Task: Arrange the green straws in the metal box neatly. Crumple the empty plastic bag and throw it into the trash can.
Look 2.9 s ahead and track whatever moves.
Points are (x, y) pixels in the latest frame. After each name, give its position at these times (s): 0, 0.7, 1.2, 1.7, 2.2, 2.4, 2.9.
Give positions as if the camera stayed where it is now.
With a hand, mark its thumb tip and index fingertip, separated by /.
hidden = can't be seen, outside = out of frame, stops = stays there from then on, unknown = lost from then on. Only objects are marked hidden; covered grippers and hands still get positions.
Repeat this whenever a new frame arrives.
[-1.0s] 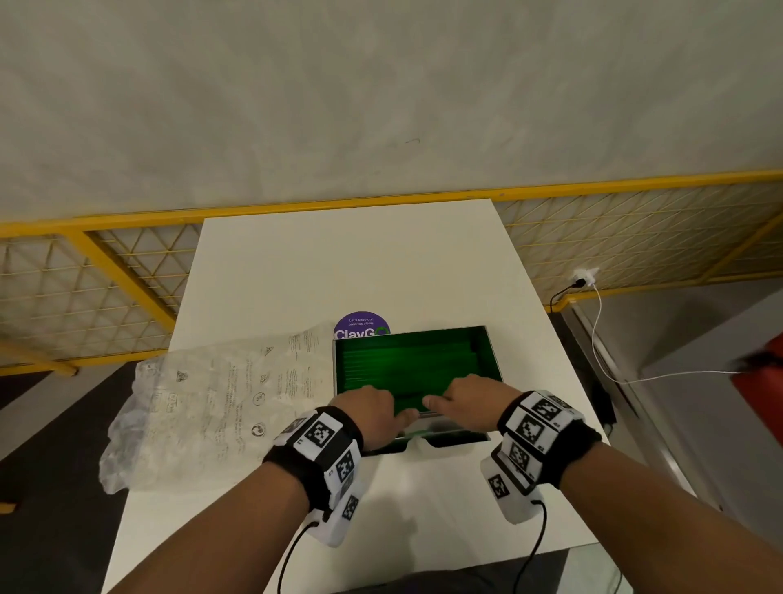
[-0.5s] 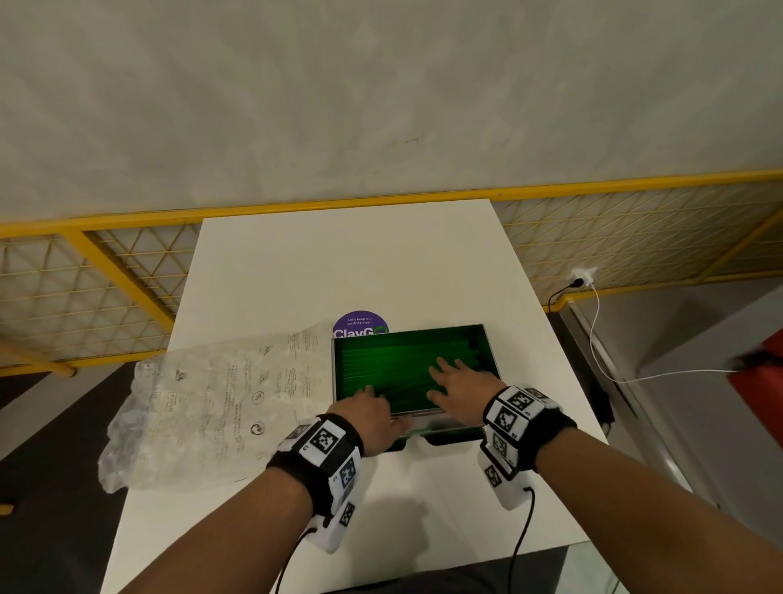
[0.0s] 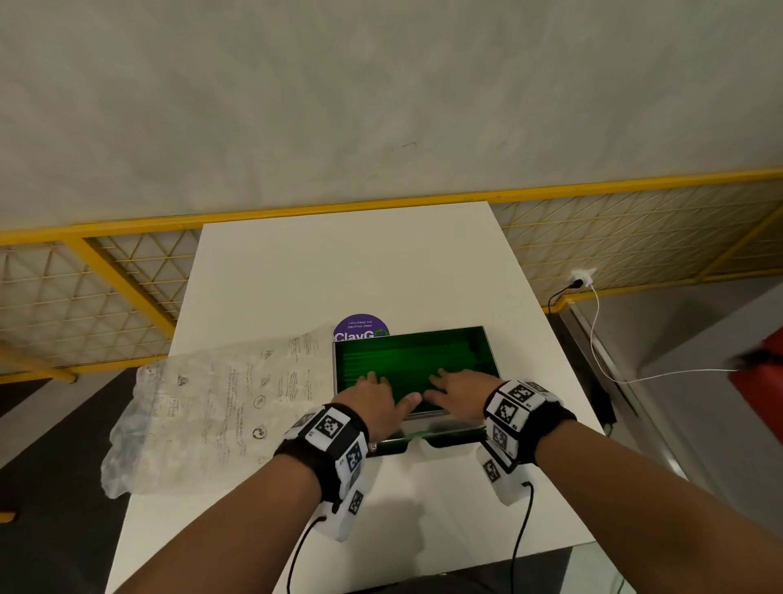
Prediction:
clear plastic bag: (221, 410) (221, 410) (229, 408) (247, 422) (178, 402) (205, 389) (270, 406)
left hand: (414, 394)/(379, 379) (409, 391)/(385, 387) (214, 424)/(159, 385) (222, 469)/(208, 448) (188, 444)/(197, 417) (240, 420)/(193, 363) (288, 399)/(307, 368)
right hand: (428, 391)/(433, 378) (429, 387)/(434, 370) (476, 371)/(473, 342) (301, 452)/(280, 423) (207, 470)/(193, 377) (236, 413)/(232, 383) (281, 470)/(296, 363)

